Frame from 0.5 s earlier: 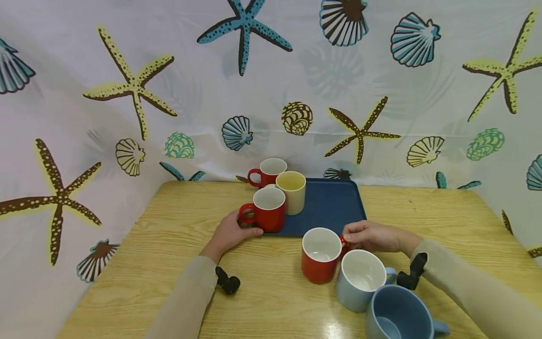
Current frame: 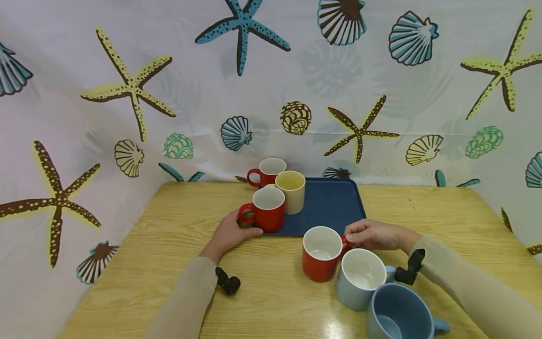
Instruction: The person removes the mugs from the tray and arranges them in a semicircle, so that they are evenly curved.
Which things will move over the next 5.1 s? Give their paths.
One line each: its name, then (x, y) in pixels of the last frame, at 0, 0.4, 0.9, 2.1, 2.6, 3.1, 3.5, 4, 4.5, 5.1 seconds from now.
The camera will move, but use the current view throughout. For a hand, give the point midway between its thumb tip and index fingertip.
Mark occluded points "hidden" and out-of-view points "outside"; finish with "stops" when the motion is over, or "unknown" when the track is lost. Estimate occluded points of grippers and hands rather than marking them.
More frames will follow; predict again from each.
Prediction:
left hand: (247, 215) (247, 215) (247, 215) (247, 214) (247, 215) (247, 215) (247, 214) (245, 211) (238, 201) (237, 202)
right hand: (325, 236) (326, 238) (325, 231) (346, 208) (343, 213) (335, 219) (335, 223) stops

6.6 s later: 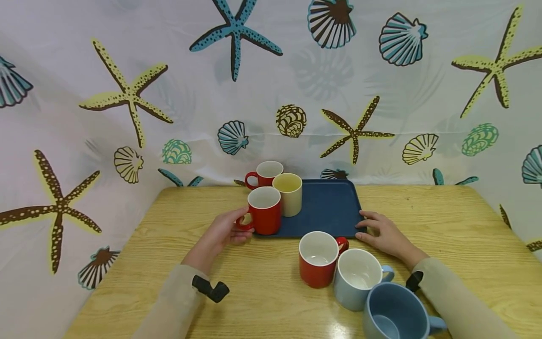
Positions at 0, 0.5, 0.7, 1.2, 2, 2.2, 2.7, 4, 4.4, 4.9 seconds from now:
red mug with white interior: (265, 211) (264, 217) (263, 221) (267, 240) (275, 254) (277, 256) stops
left hand: (235, 210) (232, 214) (230, 219) (232, 234) (238, 246) (239, 248) (242, 249) (244, 230) (249, 212) (254, 200)

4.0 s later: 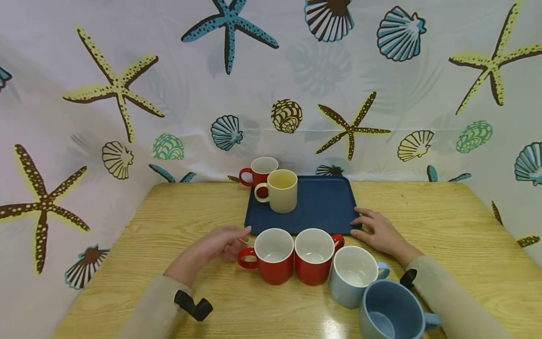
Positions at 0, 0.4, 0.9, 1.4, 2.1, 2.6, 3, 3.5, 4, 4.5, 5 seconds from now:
yellow mug: (282, 191) (282, 191) (282, 191) (282, 191) (282, 192) (282, 191) (281, 191) (281, 192) (279, 192) (277, 197) (268, 199)
left hand: (239, 227) (243, 209) (248, 197) (244, 187) (249, 183) (250, 183) (250, 183) (251, 186) (248, 187) (245, 191) (238, 193)

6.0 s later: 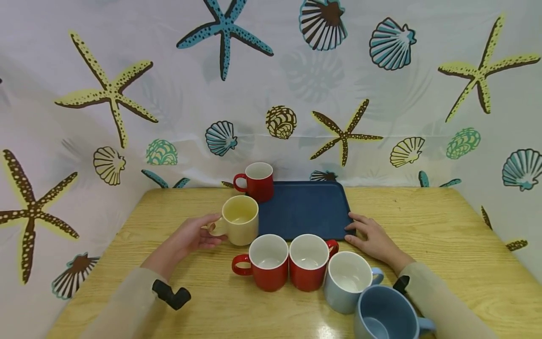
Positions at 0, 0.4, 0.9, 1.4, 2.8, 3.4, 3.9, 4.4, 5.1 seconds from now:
yellow mug: (240, 220) (232, 228) (218, 240) (206, 257) (234, 290) stops
left hand: (209, 216) (199, 225) (186, 239) (174, 256) (202, 281) (205, 279) (196, 275) (199, 254) (203, 228)

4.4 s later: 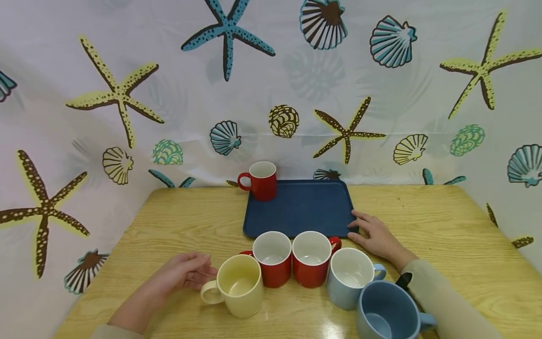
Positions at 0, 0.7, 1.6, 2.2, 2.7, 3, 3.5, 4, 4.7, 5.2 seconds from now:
left hand: (204, 251) (208, 226) (219, 191) (231, 177) (234, 170) (232, 170) (228, 172) (232, 171) (237, 173) (238, 173)

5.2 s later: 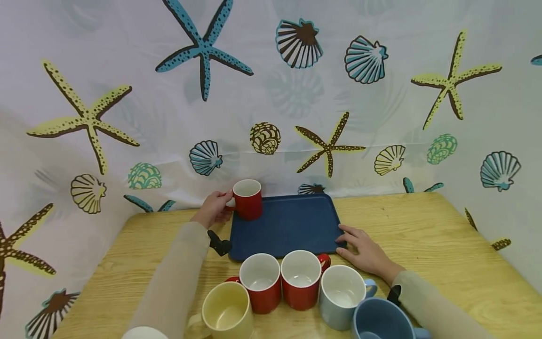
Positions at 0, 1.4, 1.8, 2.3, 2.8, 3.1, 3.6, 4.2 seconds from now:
red mug with white interior: (248, 200) (245, 198) (239, 204) (233, 212) (222, 229) (212, 239) (195, 255) (172, 282)
left hand: (222, 192) (217, 196) (211, 201) (202, 209) (191, 225) (181, 235) (162, 254) (137, 282)

